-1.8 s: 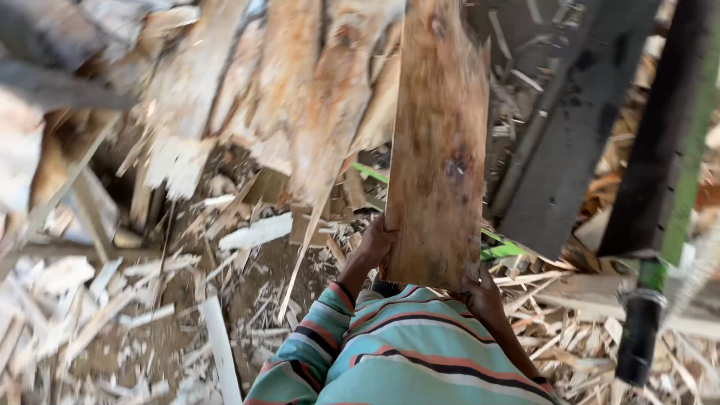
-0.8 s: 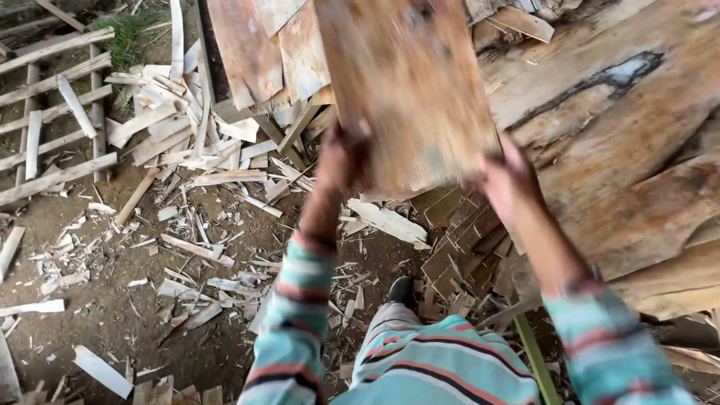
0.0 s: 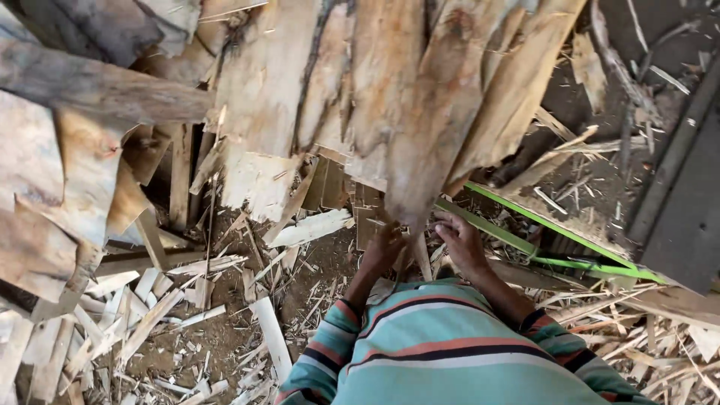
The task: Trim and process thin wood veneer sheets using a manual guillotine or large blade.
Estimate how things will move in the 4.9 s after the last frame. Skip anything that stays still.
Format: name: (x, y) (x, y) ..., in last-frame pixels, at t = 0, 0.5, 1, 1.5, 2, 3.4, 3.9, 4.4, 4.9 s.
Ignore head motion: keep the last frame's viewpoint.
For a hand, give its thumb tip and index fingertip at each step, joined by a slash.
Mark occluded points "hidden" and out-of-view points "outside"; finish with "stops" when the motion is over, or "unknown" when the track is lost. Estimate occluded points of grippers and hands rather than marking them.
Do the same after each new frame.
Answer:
narrow veneer strip with brown knot: (441, 101) (473, 94) (579, 94) outside outside outside outside outside outside
left hand: (405, 238)/(397, 223) (440, 217)/(440, 223) (470, 181)/(485, 173) (616, 215)/(611, 202) (610, 239)/(606, 233) (692, 214)/(679, 189) (698, 210)/(688, 189) (698, 206)/(695, 195) (689, 206)/(682, 193)
right hand: (439, 225)/(436, 213) (450, 209)/(448, 191) (546, 235)/(550, 207) (636, 272)/(642, 254) (663, 318)/(660, 326) outside outside (672, 345)/(717, 335) outside

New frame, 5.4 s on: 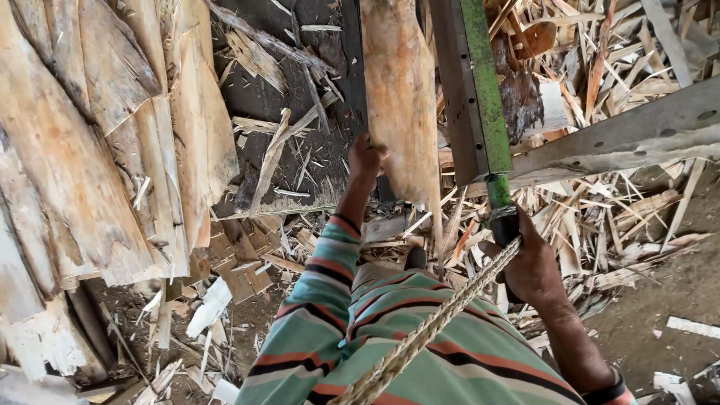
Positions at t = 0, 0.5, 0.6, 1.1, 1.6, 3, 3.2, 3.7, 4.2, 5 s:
narrow veneer strip with brown knot: (401, 90) (391, 96) (379, 98) (337, 113) (294, 223) (363, 102) (367, 100) (377, 101) (396, 107) (413, 110)
green guillotine blade with black handle: (475, 92) (492, 108) stops
small pale veneer offcut: hidden hidden hidden (426, 23) (426, 23) (413, 227) (420, 223) (424, 211) (470, 205) hidden
left hand: (384, 149)/(372, 134) (370, 153)/(357, 133) (351, 147)/(341, 124) (278, 186)/(274, 164) (228, 309)/(230, 268) (370, 196)/(367, 173) (372, 200)/(371, 175) (388, 188)/(388, 175) (393, 186)/(376, 171) (407, 180)/(388, 161)
right hand: (481, 244)/(510, 202) (433, 256)/(445, 224) (417, 245)/(430, 210) (389, 187)/(411, 150) (349, 151)/(342, 118) (408, 201)/(424, 185) (427, 198)/(434, 184) (417, 237)/(436, 200) (493, 213)/(486, 203) (503, 273)/(513, 223)

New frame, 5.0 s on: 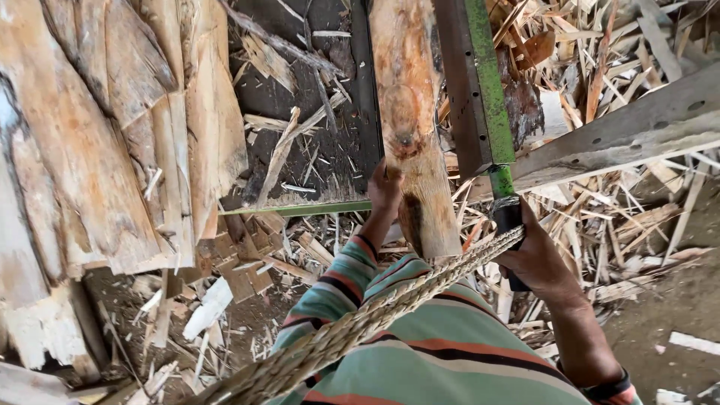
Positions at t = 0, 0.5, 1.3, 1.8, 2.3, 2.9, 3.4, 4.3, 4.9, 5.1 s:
narrow veneer strip with brown knot: (407, 107) (415, 115) (421, 119) (403, 95) (412, 91) (413, 95) (407, 130) (381, 142) (381, 144) (387, 144)
green guillotine blade with black handle: (477, 88) (474, 109) (465, 120) (471, 106) (489, 103) (473, 118) (492, 142) stops
left hand: (402, 175)/(383, 158) (403, 171)/(388, 154) (407, 166)/(395, 154) (400, 133)/(382, 122) (408, 118)/(387, 100) (403, 112)/(389, 100) (402, 174)/(385, 157) (389, 181)/(386, 180) (395, 192)/(397, 190) (388, 173)/(396, 174)
right hand: (494, 252)/(502, 204) (485, 258)/(505, 214) (470, 252)/(467, 231) (489, 240)/(499, 219) (505, 237)/(522, 208) (484, 247)/(498, 228) (499, 250)/(481, 233) (477, 241)/(470, 235) (461, 257)/(457, 242) (477, 271)/(472, 258)

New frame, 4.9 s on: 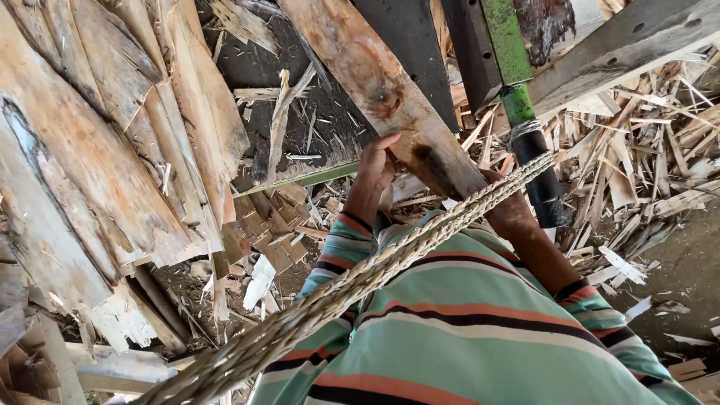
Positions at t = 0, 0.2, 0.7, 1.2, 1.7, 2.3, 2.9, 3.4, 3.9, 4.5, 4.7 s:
narrow veneer strip with brown knot: (371, 84) (378, 83) (328, 82) (307, 132) (322, 105) (317, 103) (311, 97) (362, 116) (333, 118) (317, 109) (320, 104)
green guillotine blade with black handle: (493, 54) (493, 54) (493, 54) (493, 54) (488, 60) (482, 41) (466, 36) (452, 40) (462, 51) (464, 51) (480, 44)
left hand: (395, 134)/(398, 133) (384, 114)/(393, 115) (351, 113)/(349, 106) (321, 142)/(312, 134) (354, 107)/(346, 103) (350, 99)/(347, 104) (349, 115)/(348, 112) (355, 151)/(353, 152) (328, 132)/(338, 146) (317, 136)/(311, 134) (314, 125)/(310, 123)
right hand: (473, 187)/(467, 174) (492, 200)/(485, 188) (524, 174)/(522, 153) (517, 137)/(532, 109) (504, 197)/(519, 163) (577, 223)/(552, 127) (508, 204)/(507, 171) (490, 203)/(500, 169) (504, 195)/(511, 170) (516, 199)/(515, 159) (522, 185)/(525, 144)

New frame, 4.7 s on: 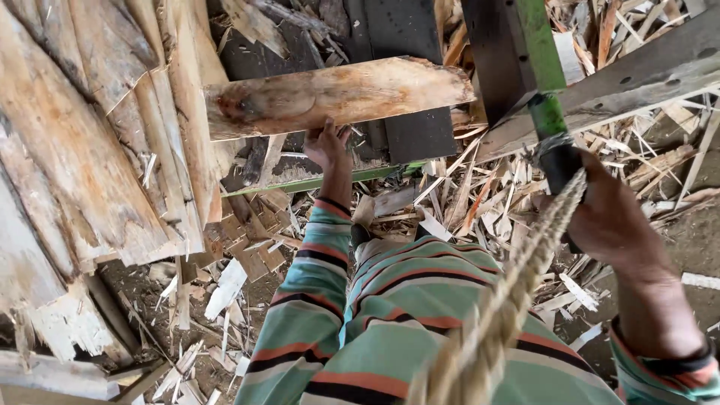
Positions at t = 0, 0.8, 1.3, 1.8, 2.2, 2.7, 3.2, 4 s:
narrow veneer strip with brown knot: (338, 97) (327, 86) (354, 84) (380, 65) (412, 48) (419, 53) (427, 58) (365, 85)
green guillotine blade with black handle: (518, 58) (491, 56) (497, 53) (486, 47) (478, 50) (487, 54) (475, 71) (469, 55)
left hand: (329, 117)/(324, 114) (321, 105)/(307, 99) (387, 167)/(383, 162) (390, 146)/(384, 132) (404, 112)/(388, 90) (404, 111)/(393, 83) (409, 109)/(400, 83) (386, 163)/(386, 157)
right hand: (543, 195)/(549, 157) (500, 196)/(511, 175) (516, 204)/(520, 182) (501, 196)/(512, 170) (500, 195)/(509, 162) (518, 198)/(523, 162) (491, 202)/(499, 179) (493, 192)/(491, 175)

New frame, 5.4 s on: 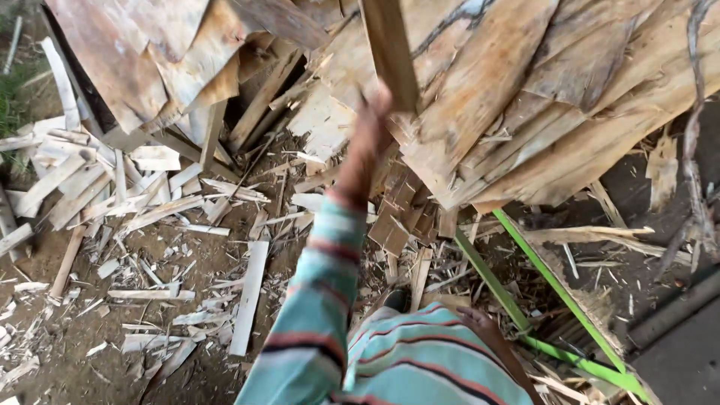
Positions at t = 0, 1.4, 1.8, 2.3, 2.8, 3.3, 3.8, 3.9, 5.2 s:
forked veneer sheet with dark split: (456, 45) (456, 45) (456, 45) (450, 34) (457, 36) (477, 37) (500, 25) (503, 18) (593, 140)
left hand: (397, 133)/(402, 133) (414, 173)/(403, 162) (347, 137)/(325, 129) (347, 114)/(320, 104) (335, 96)/(337, 96) (355, 120)/(359, 118) (362, 125)/(368, 125) (363, 124)/(373, 128) (418, 159)/(423, 155)
right hand: (462, 316)/(457, 309) (450, 296)/(449, 291) (434, 201)/(441, 190) (438, 190)/(470, 187) (457, 170)/(464, 168) (490, 176)/(498, 171) (494, 129)/(505, 115) (482, 117)/(490, 99) (561, 316)/(563, 309)

